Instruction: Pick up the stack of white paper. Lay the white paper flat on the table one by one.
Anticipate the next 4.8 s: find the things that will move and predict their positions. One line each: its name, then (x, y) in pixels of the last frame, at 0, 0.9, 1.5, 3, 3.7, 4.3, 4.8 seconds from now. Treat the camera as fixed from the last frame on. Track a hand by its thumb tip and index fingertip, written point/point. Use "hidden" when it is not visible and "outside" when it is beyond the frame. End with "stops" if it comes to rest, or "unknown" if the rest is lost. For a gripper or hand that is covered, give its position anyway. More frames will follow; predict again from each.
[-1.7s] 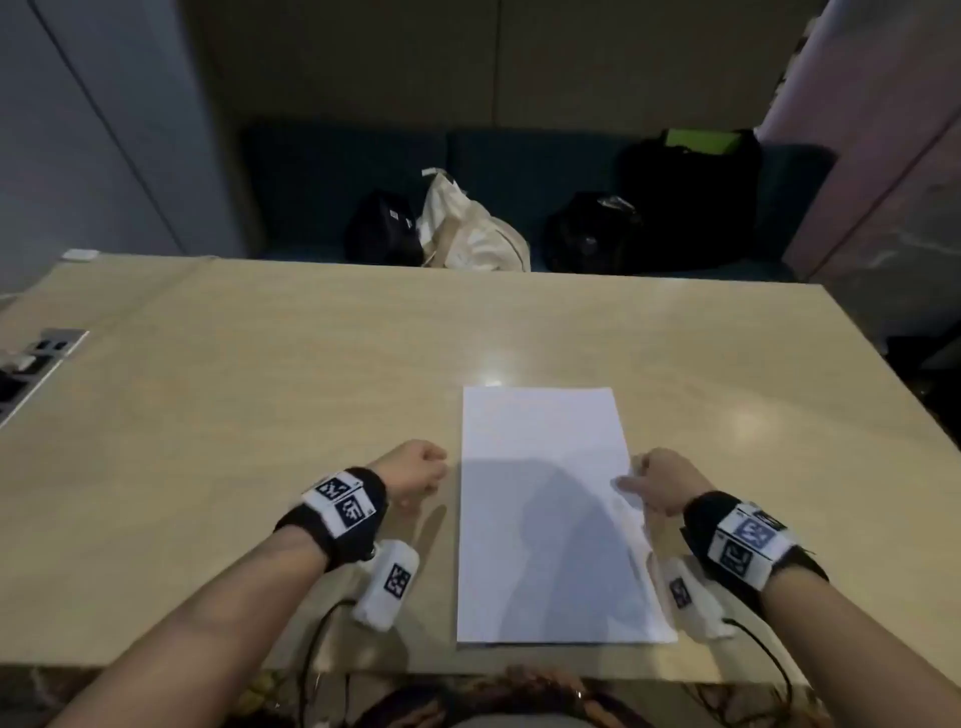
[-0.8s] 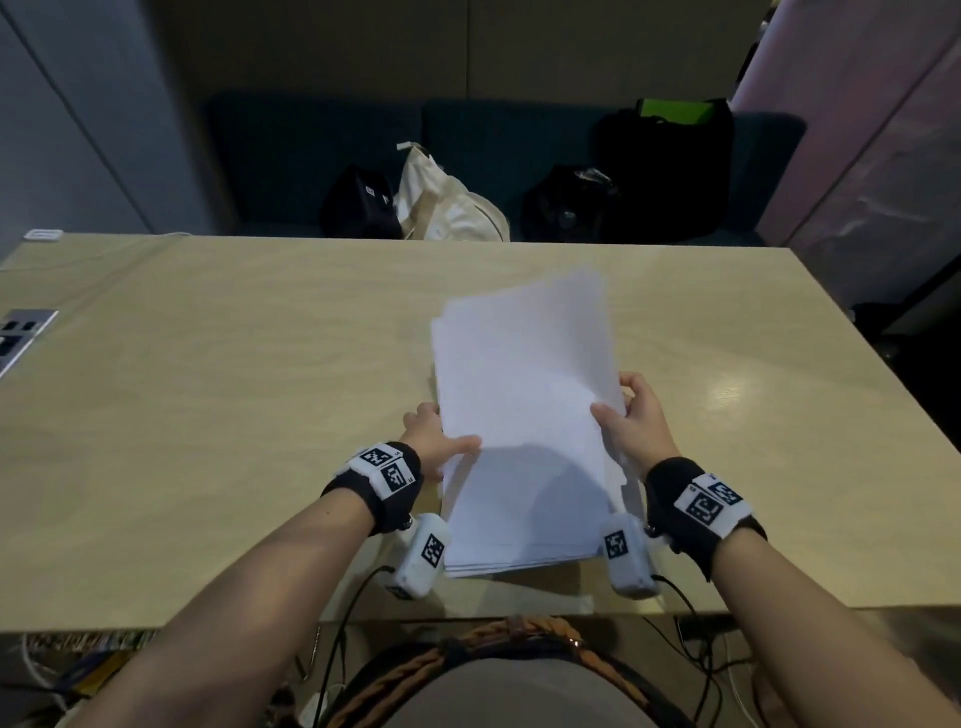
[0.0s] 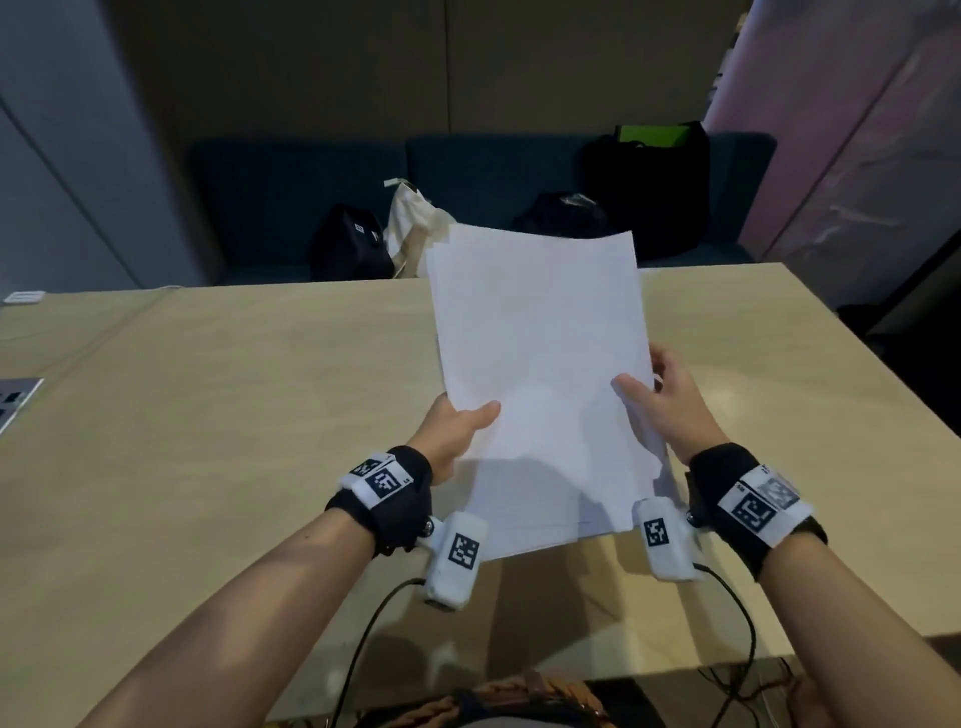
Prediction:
stack of white paper: (544, 390) (651, 361) (585, 347) (621, 379) (629, 378) (637, 355) (635, 351)
white paper sheet: hidden (687, 301) (738, 356) (777, 322) stops
left hand: (495, 405)/(490, 384) (602, 352)/(589, 355) (555, 356)/(552, 355) (589, 378)/(577, 371) (595, 376)/(583, 371) (611, 358)/(598, 356) (594, 361)/(582, 359)
right hand: (621, 374)/(630, 347) (770, 339)/(757, 351) (814, 359)/(812, 366) (765, 381)/(765, 352) (769, 354)/(769, 343) (711, 349)/(723, 338) (727, 321)/(729, 335)

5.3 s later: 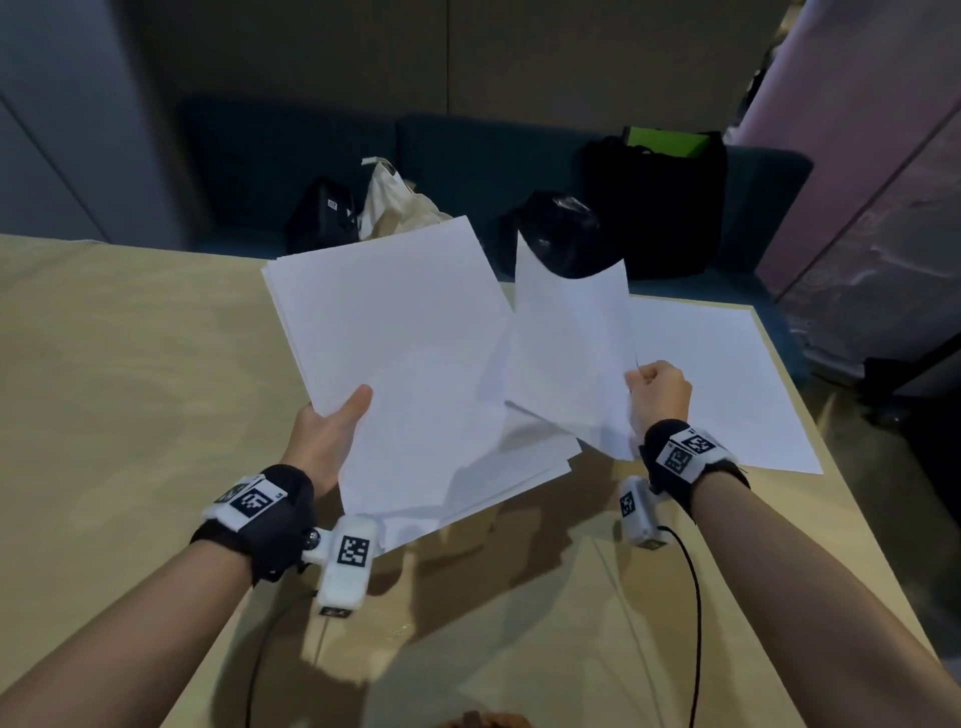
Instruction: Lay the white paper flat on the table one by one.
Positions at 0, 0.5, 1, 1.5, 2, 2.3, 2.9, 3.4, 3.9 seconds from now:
stack of white paper: (417, 378) (416, 388) (421, 408) (427, 417) (421, 421) (422, 422) (415, 415) (357, 410) (196, 401)
white paper sheet: (571, 348) (562, 375) (565, 371) (568, 357) stops
white paper sheet: hidden hidden hidden hidden hidden hidden hidden (368, 394) (384, 343)
left hand: (369, 390)/(372, 382) (359, 397)/(363, 391) (367, 413)/(367, 406) (370, 420)/(372, 413) (361, 423)/(363, 415) (364, 424)/(364, 415) (359, 419)/(360, 411) (294, 414)/(296, 408) (137, 407)/(148, 411)
right hand: (633, 372)/(630, 378) (618, 384)/(635, 385) (549, 433)/(535, 413) (541, 423)/(541, 394) (536, 426)/(538, 394) (535, 426)/(538, 394) (513, 381)/(516, 402) (468, 381)/(471, 385) (460, 355)/(460, 359)

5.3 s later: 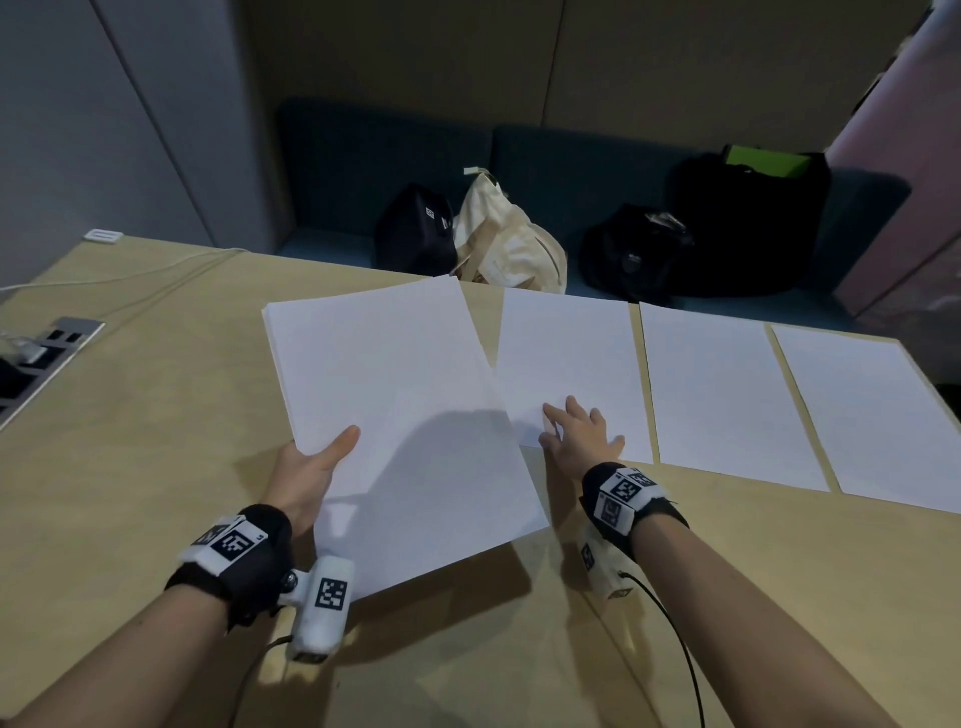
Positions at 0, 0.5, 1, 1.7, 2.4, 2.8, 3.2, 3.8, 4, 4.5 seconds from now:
stack of white paper: (402, 429) (399, 431) (398, 433) (390, 419) (290, 402) (208, 403) (231, 412) (244, 423) (239, 426) (247, 428)
left hand: (355, 428)/(353, 420) (351, 432)/(349, 422) (351, 431)/(348, 425) (346, 412)/(338, 412) (257, 408)/(255, 413) (168, 423)/(167, 420) (190, 429)/(189, 431) (198, 439)/(194, 438) (193, 441)/(193, 438) (201, 442)/(199, 439)
right hand: (545, 432)/(544, 405) (543, 430)/(542, 406) (545, 431)/(542, 406) (483, 415)/(496, 401) (507, 349)/(503, 353) (486, 344)/(488, 350) (453, 373)/(464, 354) (408, 403)/(403, 395) stops

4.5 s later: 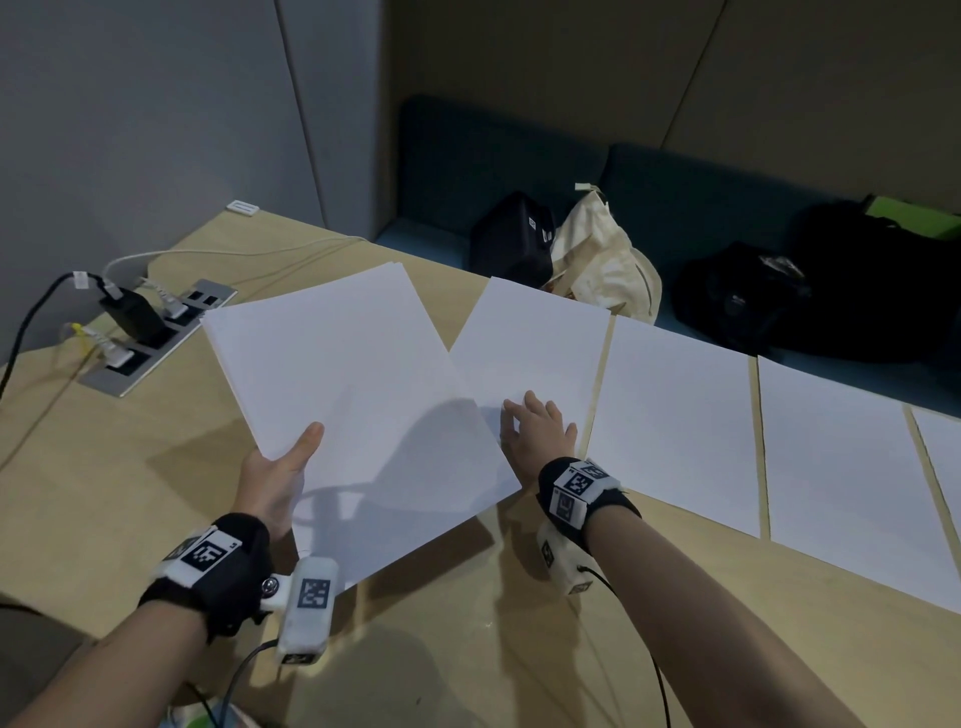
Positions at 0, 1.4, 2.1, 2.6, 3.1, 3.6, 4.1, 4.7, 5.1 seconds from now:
stack of white paper: (360, 419) (438, 451) (276, 384) (172, 388) (210, 382) (201, 389) (210, 394) stops
white paper sheet: hidden (492, 482) (350, 306) (318, 309) (282, 292) (289, 282) (311, 274) stops
left hand: (322, 427)/(315, 421) (397, 467)/(390, 455) (211, 397)/(215, 392) (102, 413)/(110, 410) (137, 399)/(147, 396) (131, 408)/(141, 403) (143, 410)/(154, 403) (149, 410)/(156, 400) (136, 408)/(143, 400)
right hand: (511, 421)/(501, 411) (571, 421)/(564, 429) (489, 335)/(487, 342) (437, 331)/(444, 331) (381, 370)/(383, 360) (368, 374)/(362, 378) (374, 370)/(369, 375) stops

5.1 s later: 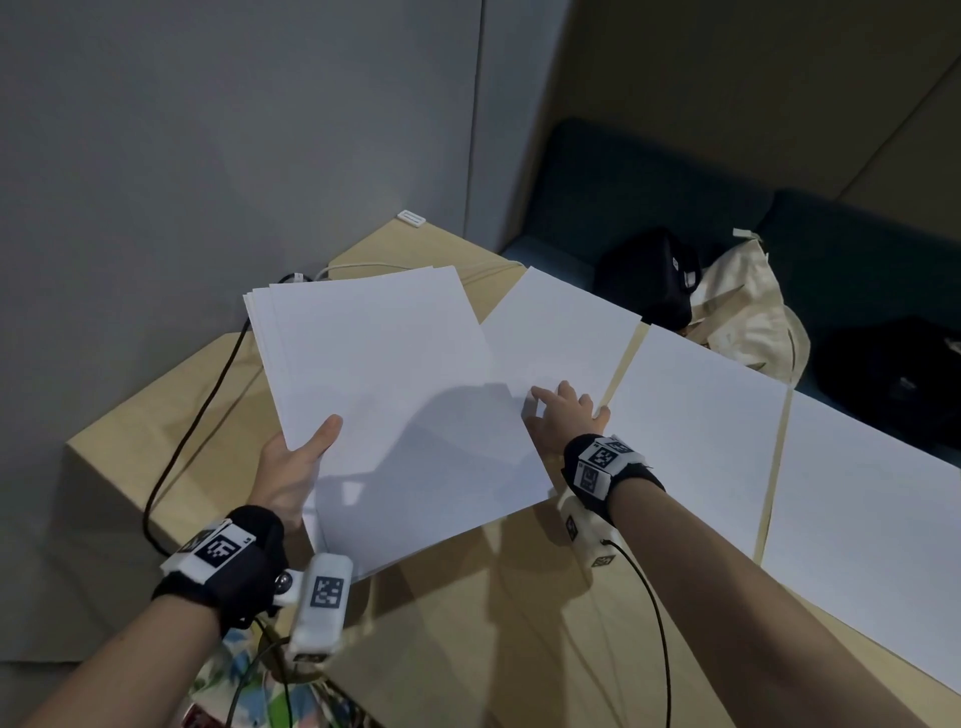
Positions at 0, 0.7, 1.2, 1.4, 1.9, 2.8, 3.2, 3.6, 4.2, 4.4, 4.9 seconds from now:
stack of white paper: (396, 413) (447, 422) (545, 460) (586, 487) (615, 496) (738, 479) (730, 493) (764, 506) (787, 533) (780, 531) (766, 530)
white paper sheet: hidden hidden hidden hidden (475, 529) (424, 564) (402, 547) (407, 544) stops
left hand: (340, 416)/(341, 407) (387, 423)/(385, 413) (454, 453)/(449, 476) (471, 467)/(456, 497) (438, 476)/(421, 517) (463, 534)/(429, 478) (468, 581)/(439, 483) (466, 576)/(439, 483) (465, 566)/(437, 477) stops
right hand: (536, 407)/(528, 405) (549, 389)/(553, 428) (633, 481)/(627, 468) (675, 515)/(666, 500) (700, 525)/(693, 521) (796, 561)/(797, 546) (784, 574)/(783, 559) (821, 594)/(815, 581) (844, 616)/(838, 601) (840, 615)/(836, 598) (826, 612)/(824, 593)

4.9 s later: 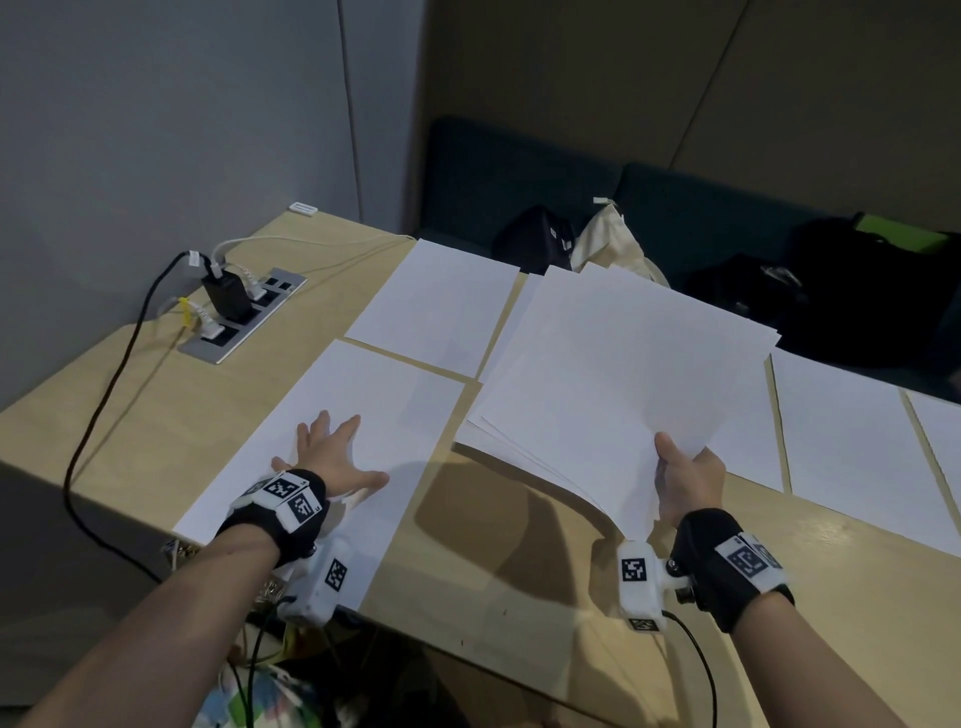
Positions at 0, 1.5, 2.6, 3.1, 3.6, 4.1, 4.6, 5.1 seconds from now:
stack of white paper: (616, 393) (767, 480) (777, 492) (775, 498) (746, 533) (857, 559) outside outside
white paper sheet: hidden hidden hidden hidden hidden (758, 587) (701, 612) (707, 608)
left hand: (389, 476)/(355, 414) (452, 507)/(440, 474) (562, 546)/(532, 478) (575, 530)/(542, 472) (667, 504)/(660, 489) (693, 539)/(669, 515) (634, 561)/(628, 520) (747, 654)/(725, 569)
right hand: (658, 437)/(660, 429) (826, 538)/(819, 526) (838, 553)/(834, 541) (834, 555)/(828, 542) (808, 569)/(797, 559) (908, 612)/(895, 606) outside outside

